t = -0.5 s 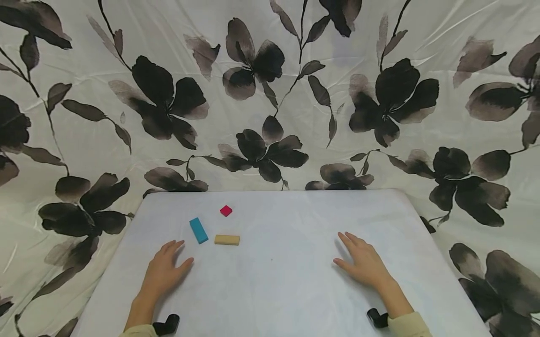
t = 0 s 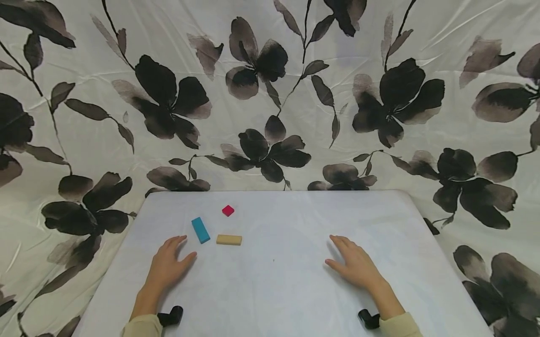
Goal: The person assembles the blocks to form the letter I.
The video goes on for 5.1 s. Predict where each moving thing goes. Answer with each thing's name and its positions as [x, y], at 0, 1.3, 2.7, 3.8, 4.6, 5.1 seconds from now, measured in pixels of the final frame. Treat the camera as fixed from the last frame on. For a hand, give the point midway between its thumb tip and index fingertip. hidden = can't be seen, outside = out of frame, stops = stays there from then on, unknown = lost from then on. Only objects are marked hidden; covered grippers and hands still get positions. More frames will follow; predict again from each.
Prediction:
blue rectangular block: [201, 230] [201, 230] [200, 229] [200, 232] [203, 240] [213, 243]
left hand: [185, 243] [187, 232] [192, 230] [192, 230] [196, 240] [206, 242]
right hand: [320, 246] [292, 239] [267, 245] [257, 246] [258, 246] [265, 243]

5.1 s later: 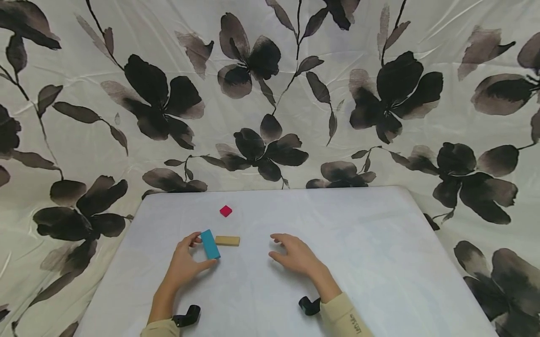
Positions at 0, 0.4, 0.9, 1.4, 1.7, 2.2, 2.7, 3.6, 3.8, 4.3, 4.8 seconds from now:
blue rectangular block: [210, 244] [219, 243] [228, 242] [235, 241] [242, 240] [250, 239] [259, 238] [272, 237] [274, 237] [279, 238] [283, 236]
left hand: [203, 243] [212, 242] [220, 241] [227, 241] [234, 240] [243, 239] [251, 238] [263, 236] [266, 236] [271, 237] [276, 234]
right hand: [263, 244] [267, 241] [272, 238] [277, 237] unknown

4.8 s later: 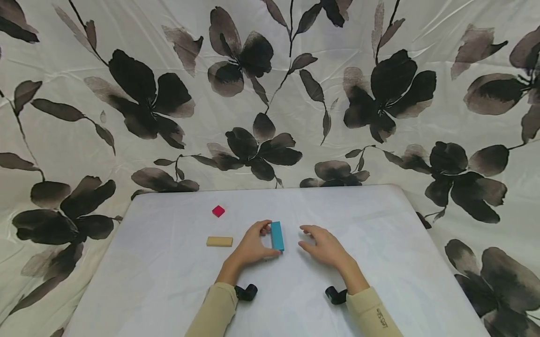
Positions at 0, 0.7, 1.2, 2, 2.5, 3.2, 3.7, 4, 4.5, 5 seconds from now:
right hand: [291, 234] [287, 234] [282, 235] [278, 235] stops

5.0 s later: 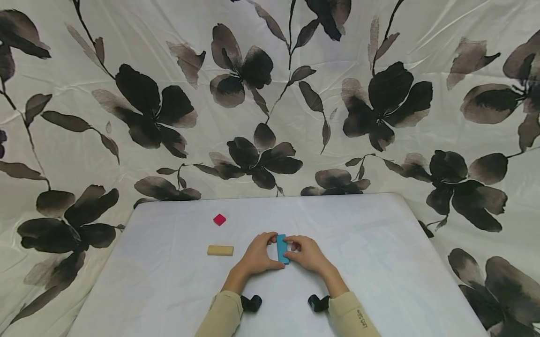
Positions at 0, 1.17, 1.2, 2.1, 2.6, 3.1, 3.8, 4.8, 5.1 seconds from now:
left hand: [274, 248] [248, 243] [248, 243] [231, 250] [223, 254] [216, 255] [210, 247] [216, 243] [218, 243]

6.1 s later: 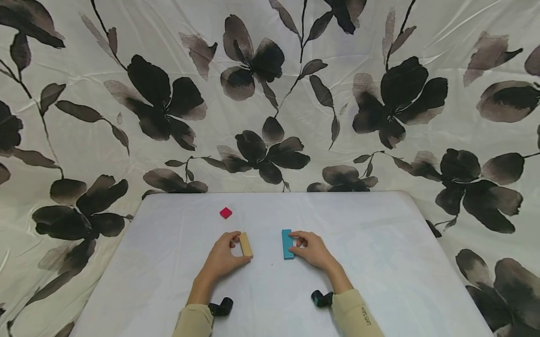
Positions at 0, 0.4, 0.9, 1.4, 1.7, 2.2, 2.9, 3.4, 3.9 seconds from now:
tan wooden rectangular block: [246, 245] [253, 250] [261, 257] [265, 262] [268, 264] [273, 267] [281, 272] [284, 273] [287, 272]
left hand: [239, 244] [247, 249] [254, 255] [259, 260] [262, 262] [267, 265] [275, 269] [278, 270] [281, 269]

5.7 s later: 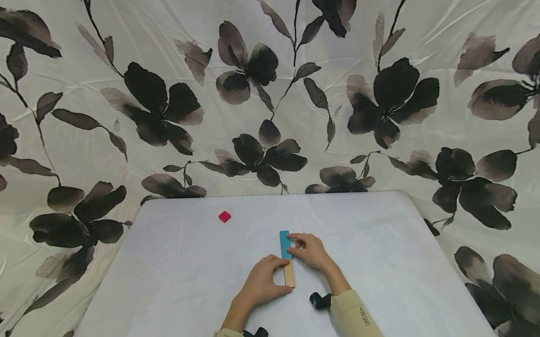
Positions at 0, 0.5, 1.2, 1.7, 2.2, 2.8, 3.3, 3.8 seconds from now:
left hand: [284, 272] [284, 272] [284, 272] [282, 271] [263, 258] [242, 250] [231, 246] [223, 242]
right hand: [279, 241] [279, 241] [279, 241] [278, 242] [278, 241] [280, 244] [281, 249] [280, 253]

